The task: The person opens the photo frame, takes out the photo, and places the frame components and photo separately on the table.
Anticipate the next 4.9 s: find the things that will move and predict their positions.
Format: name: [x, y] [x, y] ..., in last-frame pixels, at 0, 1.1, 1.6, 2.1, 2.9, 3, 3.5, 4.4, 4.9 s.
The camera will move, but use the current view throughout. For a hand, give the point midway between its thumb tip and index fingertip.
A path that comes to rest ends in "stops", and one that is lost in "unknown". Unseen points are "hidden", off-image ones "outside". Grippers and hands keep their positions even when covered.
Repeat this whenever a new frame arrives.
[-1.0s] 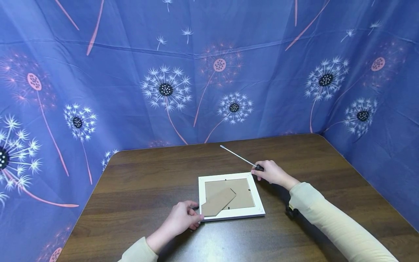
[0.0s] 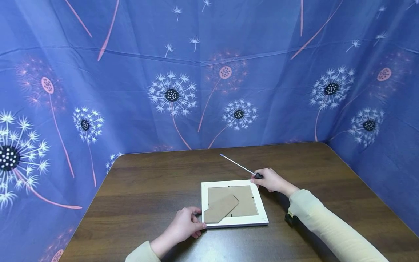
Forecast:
screwdriver with black handle: [247, 170] [249, 171] [249, 171] [249, 171] [252, 173] [252, 173] [254, 175] [258, 180] [260, 183]
left hand: [208, 223] [208, 221] [208, 221] [206, 220] [205, 218] [205, 218] [204, 215] [203, 212] [202, 209]
right hand: [256, 183] [258, 183] [258, 183] [259, 184] [261, 187] [261, 187] [263, 189] [267, 194] [269, 197]

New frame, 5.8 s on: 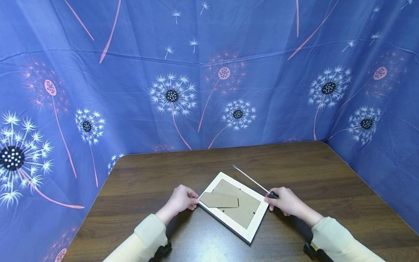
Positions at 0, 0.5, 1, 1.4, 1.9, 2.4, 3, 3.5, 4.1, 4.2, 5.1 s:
screwdriver with black handle: [261, 187] [262, 190] [262, 193] [262, 196] [261, 199] [259, 201] [257, 204] [256, 206] [252, 209] [252, 209] [248, 211]
left hand: [203, 203] [203, 199] [203, 196] [203, 194] [204, 191] [204, 189] [206, 186] [207, 184] [208, 182] stops
right hand: [270, 201] [270, 205] [271, 209] [271, 212] [271, 216] [270, 219] [268, 222] [267, 225] [265, 228] [265, 229] [261, 230]

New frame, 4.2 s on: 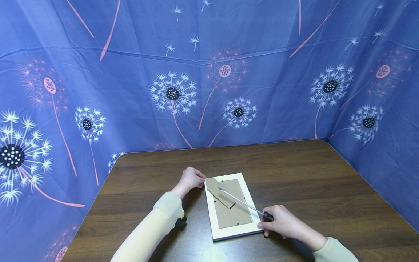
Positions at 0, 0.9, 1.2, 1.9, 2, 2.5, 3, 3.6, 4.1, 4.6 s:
screwdriver with black handle: [253, 208] [249, 210] [249, 210] [250, 206] [251, 205] [252, 196] [252, 195] [248, 193] [246, 191] [247, 189]
left hand: [209, 181] [210, 179] [210, 178] [208, 182] [207, 185] [210, 200] [213, 209] stops
right hand: [266, 228] [261, 230] [262, 230] [264, 224] [266, 221] [271, 207] [276, 200] [271, 193] [269, 191] [269, 189]

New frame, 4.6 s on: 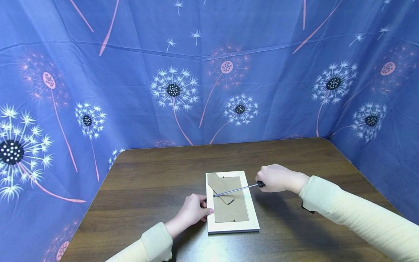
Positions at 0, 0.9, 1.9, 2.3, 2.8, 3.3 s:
screwdriver with black handle: [247, 187] [246, 187] [242, 182] [238, 179] [231, 177] [226, 175]
right hand: [270, 187] [268, 188] [262, 178] [255, 175] [247, 176] [241, 176]

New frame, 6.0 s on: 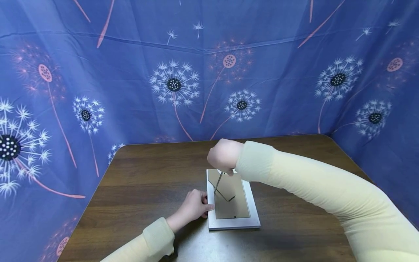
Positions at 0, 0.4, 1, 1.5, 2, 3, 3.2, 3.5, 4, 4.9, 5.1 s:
screwdriver with black handle: [221, 172] [229, 174] [241, 178] [246, 179] [242, 167] [246, 154] [245, 154] [242, 159] stops
left hand: [216, 210] [217, 207] [216, 203] [213, 205] [211, 214] [215, 227] stops
right hand: [238, 173] [244, 173] [260, 180] [265, 185] [258, 178] [253, 166] [252, 167] [250, 171] stops

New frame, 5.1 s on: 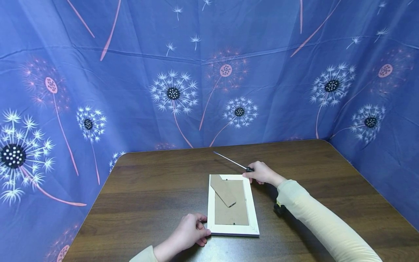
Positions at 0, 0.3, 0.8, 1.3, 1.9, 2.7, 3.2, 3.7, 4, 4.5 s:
screwdriver with black handle: [240, 165] [241, 165] [243, 166] [244, 167] [248, 170] [252, 173] [254, 175] [255, 178] [257, 180] [257, 183]
left hand: [214, 231] [213, 229] [212, 228] [211, 226] [208, 222] [205, 217] [204, 213] [202, 209] [202, 207] [201, 203]
right hand: [250, 178] [252, 178] [253, 179] [256, 180] [259, 183] [263, 187] [266, 189] [268, 192] [269, 194] [270, 197]

